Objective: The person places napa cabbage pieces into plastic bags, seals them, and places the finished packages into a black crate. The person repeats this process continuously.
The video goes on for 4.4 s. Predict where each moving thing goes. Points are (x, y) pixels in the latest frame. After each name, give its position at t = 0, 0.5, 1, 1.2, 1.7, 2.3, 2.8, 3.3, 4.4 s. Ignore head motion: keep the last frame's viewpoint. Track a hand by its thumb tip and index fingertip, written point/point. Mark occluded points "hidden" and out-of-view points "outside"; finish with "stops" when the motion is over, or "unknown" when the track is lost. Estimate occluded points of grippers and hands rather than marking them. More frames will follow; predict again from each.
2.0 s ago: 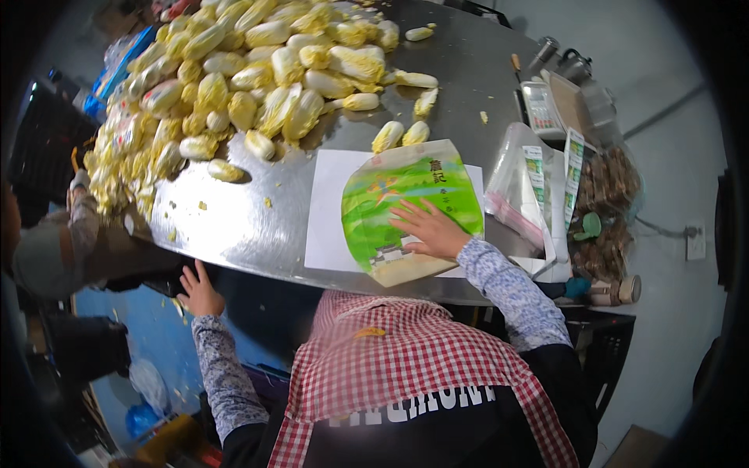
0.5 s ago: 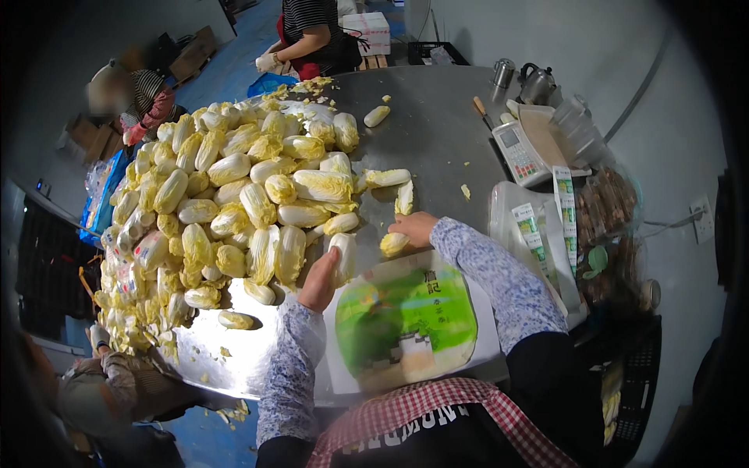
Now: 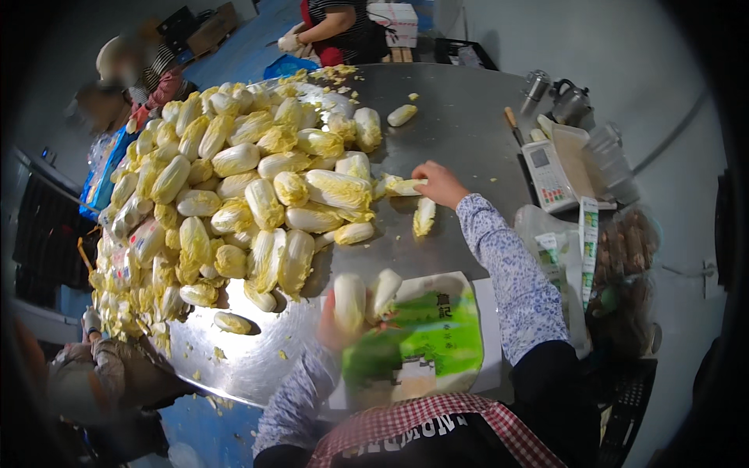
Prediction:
green printed wrapping sheet: (415, 339) (415, 339) (415, 339) (415, 339) (411, 335) (412, 324) (400, 339) (428, 330) (423, 358)
small napa cabbage: (349, 304) (358, 345) (357, 336) (431, 326) (450, 314) (468, 302) hidden hidden hidden
small napa cabbage: (384, 294) (368, 336) (376, 347) (428, 358) (450, 348) (468, 339) hidden hidden hidden
small napa cabbage: (353, 233) (359, 236) (424, 295) (465, 359) (464, 357) (464, 354) hidden hidden hidden
left hand: (325, 289)/(360, 289) (345, 329)/(367, 326) (343, 328)/(364, 321) (431, 337)/(433, 325) (459, 346)/(465, 324) (454, 351)/(474, 315) (449, 330)/(454, 302) (434, 276)/(427, 257) (439, 363)/(466, 353)
right hand: (411, 196)/(407, 179) (366, 246)/(369, 213) (432, 301)/(432, 276) (469, 361)/(470, 340) (461, 358)/(464, 345) (463, 362)/(462, 353) (459, 350)/(454, 338) (452, 338)/(452, 317) (528, 282)/(531, 277)

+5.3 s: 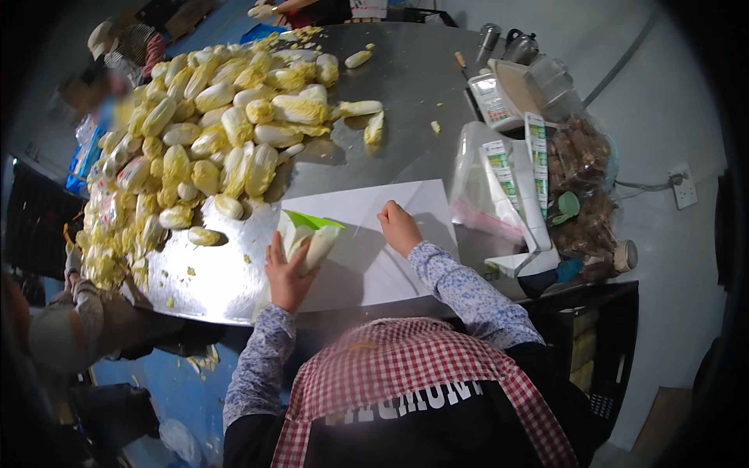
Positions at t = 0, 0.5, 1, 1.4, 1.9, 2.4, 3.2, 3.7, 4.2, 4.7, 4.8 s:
green printed wrapping sheet: (304, 248) (322, 294) (342, 293) (344, 270) (361, 237) (334, 239) (332, 290) (379, 228) (307, 101) (372, 237) (363, 238)
clear plastic bag: (398, 240) (390, 232) (401, 234) (392, 219) (376, 203) (342, 194) (357, 267) (382, 240) (385, 240) (466, 216) (447, 207)
small napa cabbage: hidden hidden hidden hidden hidden hidden hidden hidden (364, 259) (444, 243) (416, 224)
small napa cabbage: hidden hidden hidden hidden hidden hidden hidden hidden (387, 263) (476, 245) (445, 230)
small napa cabbage: hidden hidden hidden hidden hidden hidden hidden hidden (406, 264) (492, 253) (466, 244)
left hand: (316, 270)/(310, 242) (338, 319)/(340, 290) (359, 315)/(383, 292) (366, 282)/(374, 256) (367, 256)/(360, 231) (315, 192)/(343, 191) (380, 254)/(383, 246) (397, 217)/(379, 212) (223, 58)/(232, 47) (323, 281)/(350, 280) (305, 278)/(332, 272)
right hand: (380, 216)/(388, 214) (388, 258)/(395, 252) (398, 256)/(397, 251) (403, 257)/(395, 246) (341, 242)/(331, 235) (342, 246)/(328, 224) (377, 270)/(359, 221) (394, 253)/(391, 228) (406, 233)/(400, 235) (506, 191)/(493, 197) (484, 186)/(473, 190)

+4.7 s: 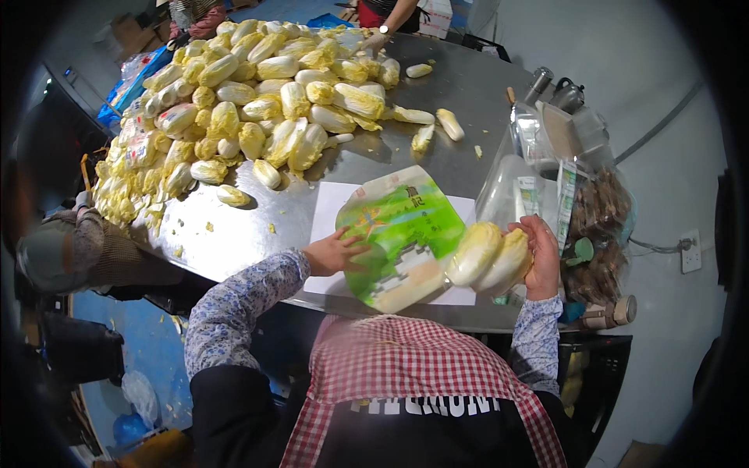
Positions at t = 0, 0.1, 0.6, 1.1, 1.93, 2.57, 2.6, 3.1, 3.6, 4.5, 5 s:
clear plastic bag: (497, 234) (482, 224) (423, 247) (424, 252) (415, 245) (415, 248) (416, 248) (416, 244) (418, 248) (418, 248) (412, 252)
small napa cabbage: (473, 254) (449, 231) (420, 215) (420, 215) (420, 215) (420, 215) (420, 215) (420, 215) (420, 215) (420, 215) hidden
small napa cabbage: (502, 261) (476, 242) (424, 232) (424, 232) (424, 232) (424, 232) (424, 232) (424, 232) (424, 232) (424, 232) hidden
small napa cabbage: (515, 271) (492, 260) (434, 258) (434, 258) (434, 258) (434, 258) (434, 258) (434, 258) (434, 258) (434, 258) hidden
small napa cabbage: (267, 173) (267, 173) (272, 176) (289, 183) (389, 232) (403, 252) (404, 251) (422, 249) (429, 248) (434, 245) hidden
left hand: (343, 267)/(369, 272) (325, 260)/(352, 262) (276, 178)/(283, 172) (289, 174)/(301, 177) (389, 250)/(388, 228) (396, 266)/(399, 244) (398, 266)/(400, 244) (414, 249)/(412, 243) (410, 269)/(425, 241) (387, 277)/(391, 268) (404, 207)/(399, 201)
right hand: (538, 220)/(525, 222) (518, 211)/(507, 214) (399, 279)/(401, 256) (389, 267)/(394, 260) (392, 259)/(396, 256) (448, 233)/(454, 232) (445, 236)/(451, 236) (435, 241)/(444, 244) (433, 251)/(449, 227) (453, 254)/(464, 243) (399, 272)/(384, 283)

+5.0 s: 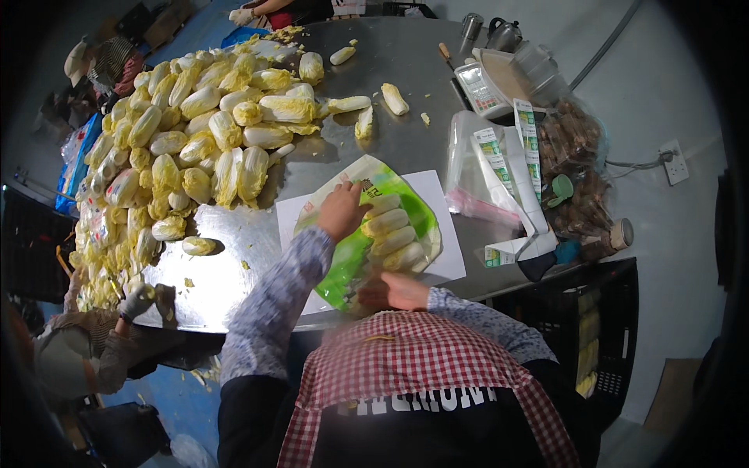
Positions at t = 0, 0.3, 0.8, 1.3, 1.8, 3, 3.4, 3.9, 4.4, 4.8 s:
clear plastic bag: (386, 243) (378, 248) (374, 236) (373, 236) (372, 235) (377, 236) (373, 232) (370, 216) (373, 220) (384, 225)
left hand: (363, 203)/(355, 199) (348, 246)/(345, 254) (362, 289)/(365, 289) (361, 304)/(374, 308) (360, 304)/(373, 305) (343, 309)/(344, 299) (353, 277)/(364, 256) (330, 229)/(337, 231) (335, 209)/(339, 229) (374, 226)/(371, 208)
right hand: (379, 268)/(368, 283) (411, 250)/(404, 253) (424, 238)/(437, 231) (371, 314)/(373, 308) (425, 325)/(428, 321) (477, 369)/(482, 363) (421, 254)/(412, 238) (415, 211)/(411, 218) (405, 201)/(408, 221) (403, 207)/(406, 226)

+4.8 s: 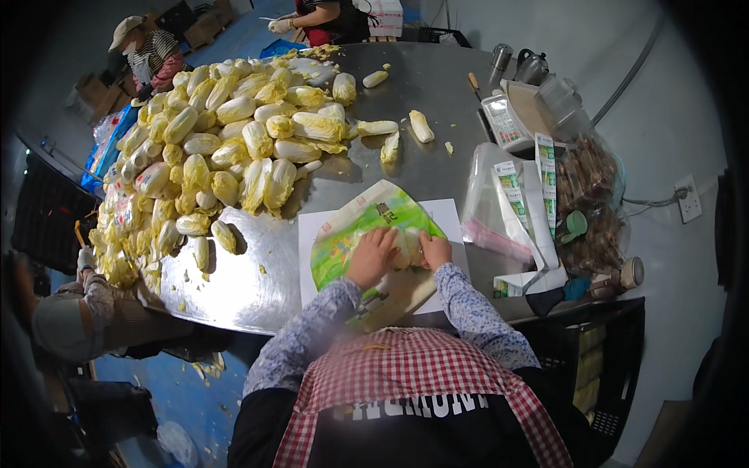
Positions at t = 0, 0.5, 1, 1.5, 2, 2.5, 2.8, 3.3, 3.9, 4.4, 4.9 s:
green printed wrapping sheet: (377, 252) (377, 252) (377, 252) (377, 252) (377, 252) (377, 252) (383, 254) (362, 263) (363, 250) stops
clear plastic bag: (400, 248) (394, 252) (391, 275) (553, 319) (560, 394) (590, 377) hidden hidden hidden hidden hidden
slender napa cabbage: (377, 128) (377, 128) (377, 128) (377, 128) (377, 128) (377, 128) (377, 128) (377, 128) (371, 152) (363, 168) (359, 202)
small napa cabbage: (420, 126) (420, 126) (420, 126) (420, 126) (420, 126) (420, 126) (420, 126) (420, 126) (420, 126) (420, 128) (379, 146)
left hand: (390, 248)/(389, 230) (377, 271)/(375, 236) (377, 297)/(386, 258) (537, 324)/(540, 334) (528, 294)/(530, 305) (423, 268)/(425, 267) (359, 275)/(355, 258) (334, 299)/(335, 275) (360, 170)/(359, 148) (363, 163)/(373, 173) (363, 223)/(363, 200)
right hand: (421, 232)/(422, 251) (401, 245)/(409, 233) (392, 289)/(398, 259) (559, 340)/(569, 296) (565, 394)/(553, 393) (581, 376)/(580, 387) (532, 264)/(531, 257) (397, 164)/(404, 154) (392, 159)/(384, 146) (416, 141)/(424, 136) (386, 161)/(396, 160)

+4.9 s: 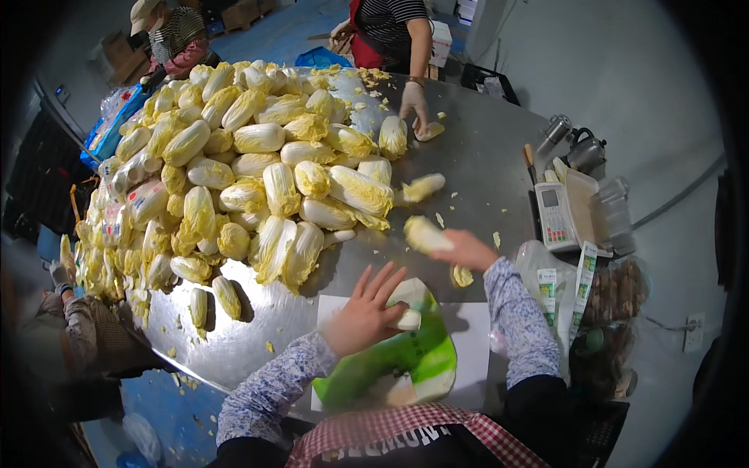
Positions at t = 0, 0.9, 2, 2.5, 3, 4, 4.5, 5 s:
slender napa cabbage: (401, 318) (363, 370) (421, 336) (418, 331) (417, 324) hidden hidden hidden
small napa cabbage: (428, 236) (392, 371) (419, 350) (422, 344) (423, 338) hidden hidden hidden
small napa cabbage: (423, 187) (479, 269) (417, 355) (419, 351) (422, 345) hidden hidden hidden
loose cabbage leaf piece: (461, 274) (468, 258) (472, 268) stops
left hand: (396, 330)/(402, 306) (352, 338)/(381, 355) (414, 369)/(424, 329) (419, 363)/(422, 323) (415, 357)/(426, 323) (419, 335)/(428, 313) (408, 322)/(408, 319) (412, 376)/(418, 340)
right hand: (431, 253)/(439, 247) (481, 283)/(481, 257) (420, 363)/(429, 348) (433, 383)/(432, 375) (419, 385)/(420, 381) (420, 356)/(419, 340) (416, 356)/(417, 348) (430, 352)/(432, 343)

